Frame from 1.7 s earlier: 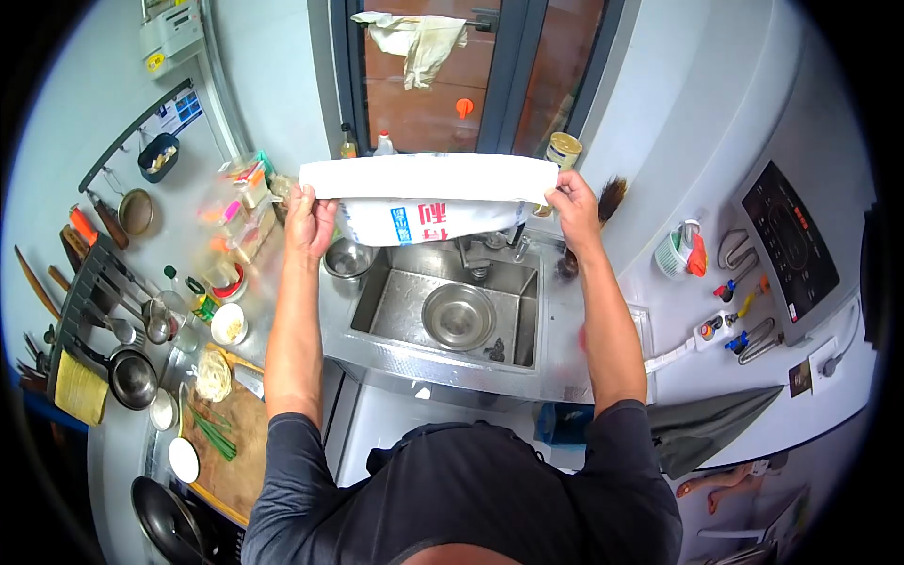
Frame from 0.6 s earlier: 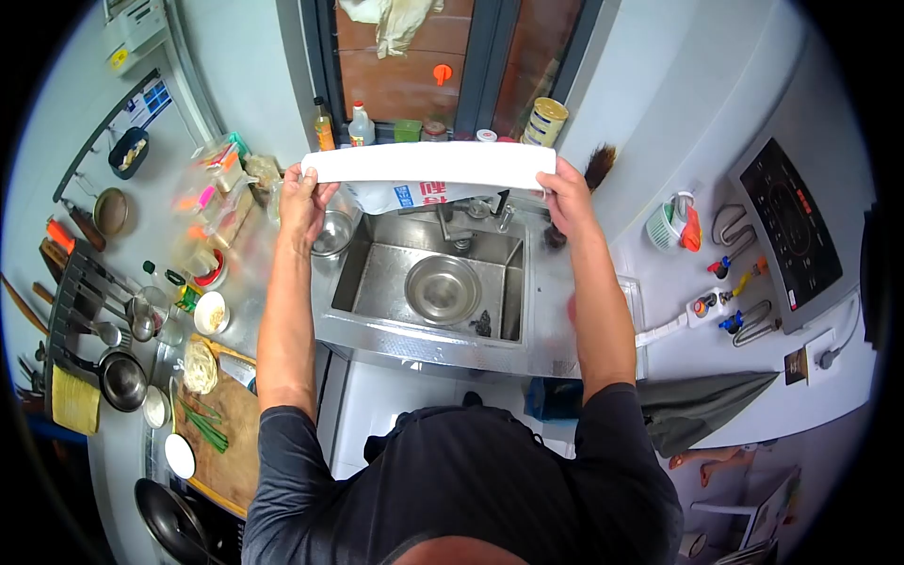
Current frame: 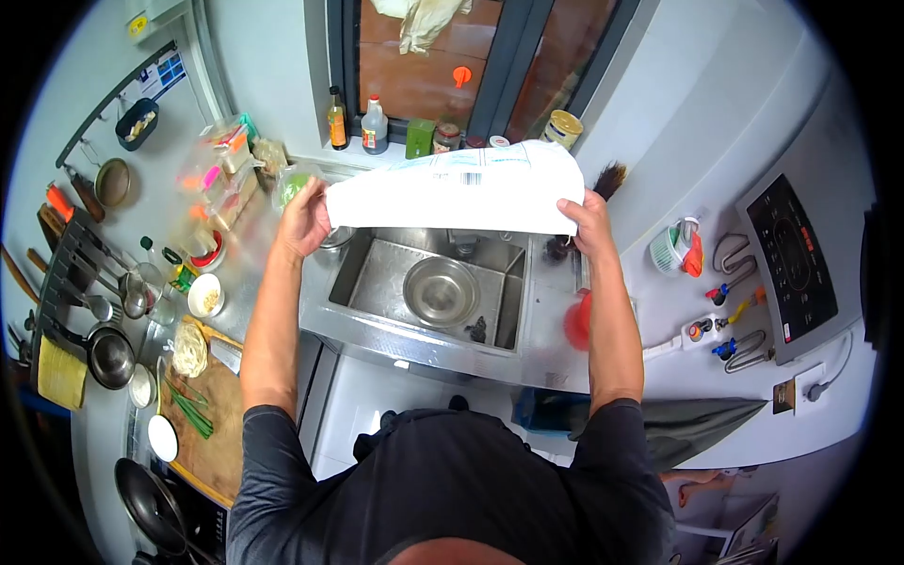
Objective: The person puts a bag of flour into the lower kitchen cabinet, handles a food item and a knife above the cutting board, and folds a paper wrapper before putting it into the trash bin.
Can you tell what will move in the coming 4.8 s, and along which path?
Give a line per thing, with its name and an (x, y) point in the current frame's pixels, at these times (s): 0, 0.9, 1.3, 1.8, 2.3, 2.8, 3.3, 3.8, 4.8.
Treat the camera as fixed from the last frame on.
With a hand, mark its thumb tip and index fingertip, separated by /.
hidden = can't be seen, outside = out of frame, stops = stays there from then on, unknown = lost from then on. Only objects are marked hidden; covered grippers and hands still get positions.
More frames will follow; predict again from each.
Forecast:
white printed paper wrapper: (458, 194) (442, 216) (441, 225) (436, 212) (433, 246) (433, 271) (415, 254) (399, 234) (420, 245)
left hand: (318, 181)/(326, 187) (347, 238)/(342, 237) (348, 240)/(356, 238) (342, 228)/(351, 231) (341, 262)/(340, 262) (341, 271)/(337, 272) (386, 257)/(396, 244) (394, 245)/(399, 232) (419, 249)/(418, 238)
right hand: (560, 202)/(553, 188) (544, 228)/(536, 220) (537, 229)/(527, 225) (534, 223)/(523, 226) (526, 265)/(523, 258) (524, 287)/(523, 271) (495, 290)/(495, 274) (495, 290)/(496, 263) (446, 245)/(443, 249)

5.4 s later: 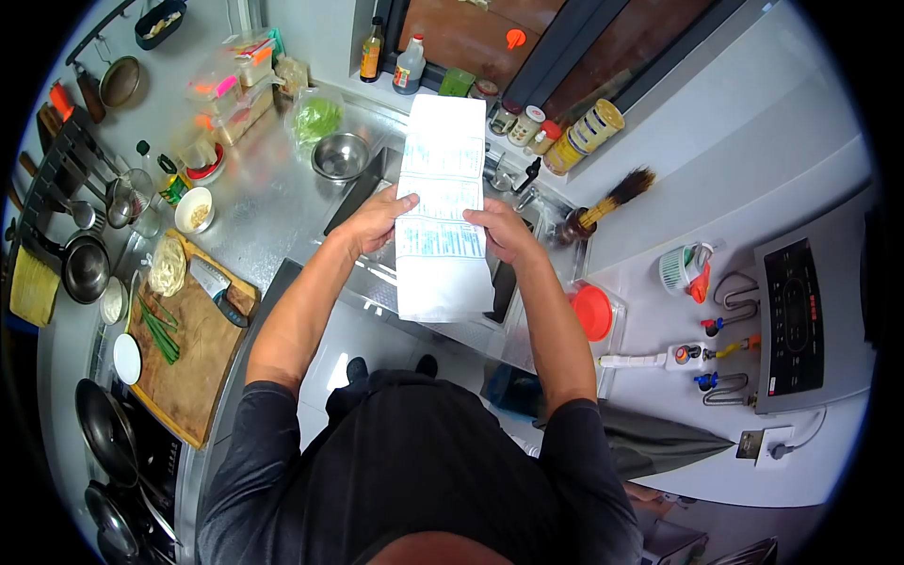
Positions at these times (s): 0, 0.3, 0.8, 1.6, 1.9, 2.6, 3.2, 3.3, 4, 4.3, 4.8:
white printed paper wrapper: (442, 208) (436, 213) (444, 198) (449, 231) (454, 232) (449, 220) (449, 216) (448, 216) (448, 231) stops
left hand: (420, 196)/(428, 191) (418, 202)/(430, 195) (415, 205)/(427, 187) (411, 194)/(440, 220) (431, 217)/(443, 236) (425, 216)/(428, 225) (426, 226)/(428, 225) (428, 228)/(429, 226) (438, 225)/(439, 215) (432, 228)/(438, 210) (416, 223)/(425, 208)
right hand: (466, 212)/(453, 205) (465, 209)/(450, 204) (465, 215)/(453, 197) (498, 207)/(492, 199) (513, 202)/(492, 202) (466, 235)/(454, 228) (468, 233)/(463, 223) (473, 231)/(463, 222) (470, 236)/(457, 223) stops

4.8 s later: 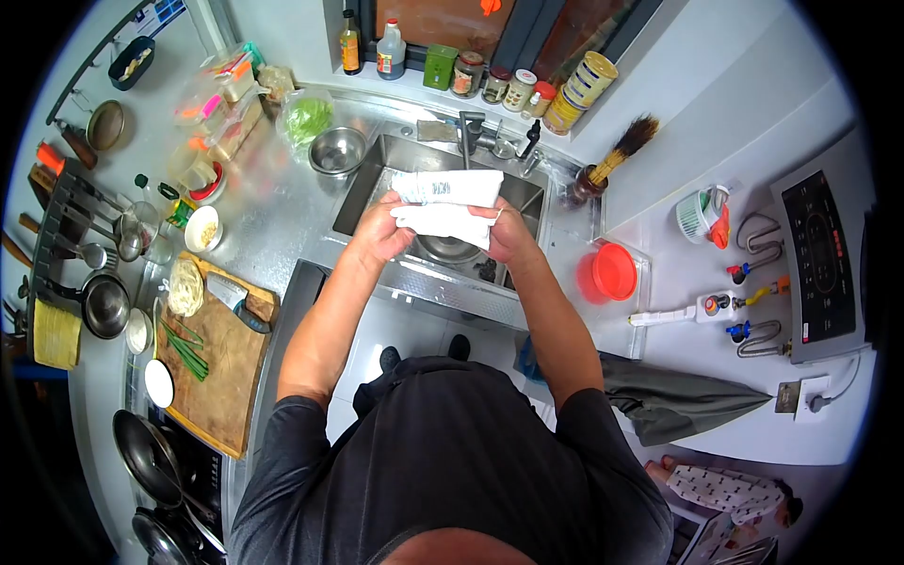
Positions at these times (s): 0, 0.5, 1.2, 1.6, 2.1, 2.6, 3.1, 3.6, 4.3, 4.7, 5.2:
white printed paper wrapper: (446, 206) (448, 213) (437, 199) (443, 212) (461, 246) (512, 296) (532, 322) (537, 358) (570, 367) (563, 354) (533, 351)
dark grey-green apron: (670, 400) (670, 400) (670, 400) (670, 400) (670, 400) (670, 400) (688, 418) (691, 403) (678, 401) stops
left hand: (415, 201)/(423, 185) (399, 190)/(427, 201) (419, 201)/(413, 199) (418, 214)/(424, 214) (443, 243)/(444, 246) (500, 287)/(498, 284) (522, 311)/(521, 311) (526, 347)/(524, 349) (559, 359)/(555, 363) (552, 356)/(553, 359) (542, 365)/(542, 370)
right hand: (469, 208)/(458, 191) (477, 199)/(470, 198) (465, 204)/(454, 198) (466, 216)/(466, 208) (495, 238)/(487, 248) (544, 299)/(531, 304) (611, 423)/(631, 409) (606, 382)/(615, 374) (584, 366)/(575, 373) (571, 353)/(566, 358) (546, 339)/(542, 343)

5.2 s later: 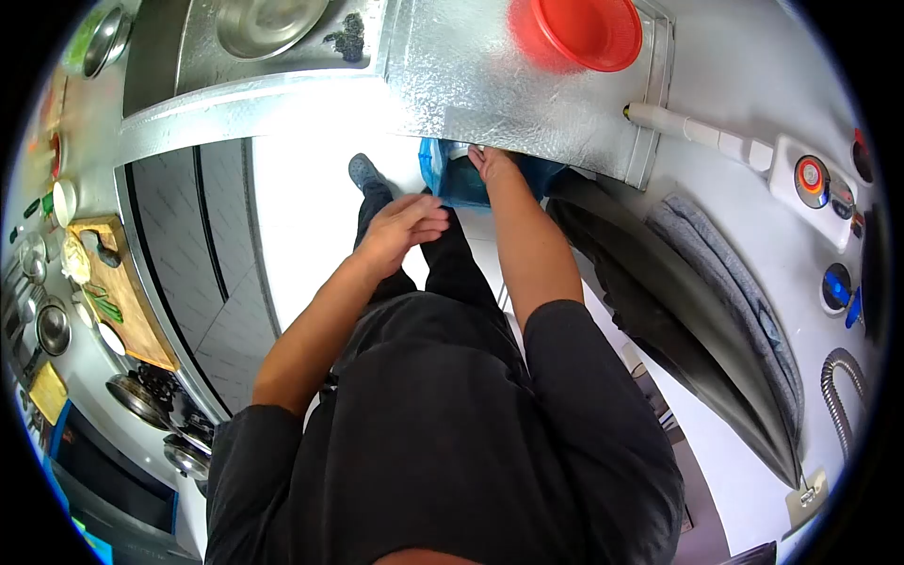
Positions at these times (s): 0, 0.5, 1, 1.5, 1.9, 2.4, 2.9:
left hand: (427, 199)/(437, 203) (353, 214)/(366, 217) (339, 208)/(350, 208) (376, 167)/(404, 175) (343, 31)/(427, 21) (129, 78)/(159, 47) (107, 287)/(110, 268)
right hand: (486, 127)/(482, 132) (498, 127)/(492, 128) (490, 161)/(492, 164) (531, 213)/(530, 206) (189, 209)/(178, 110) unknown

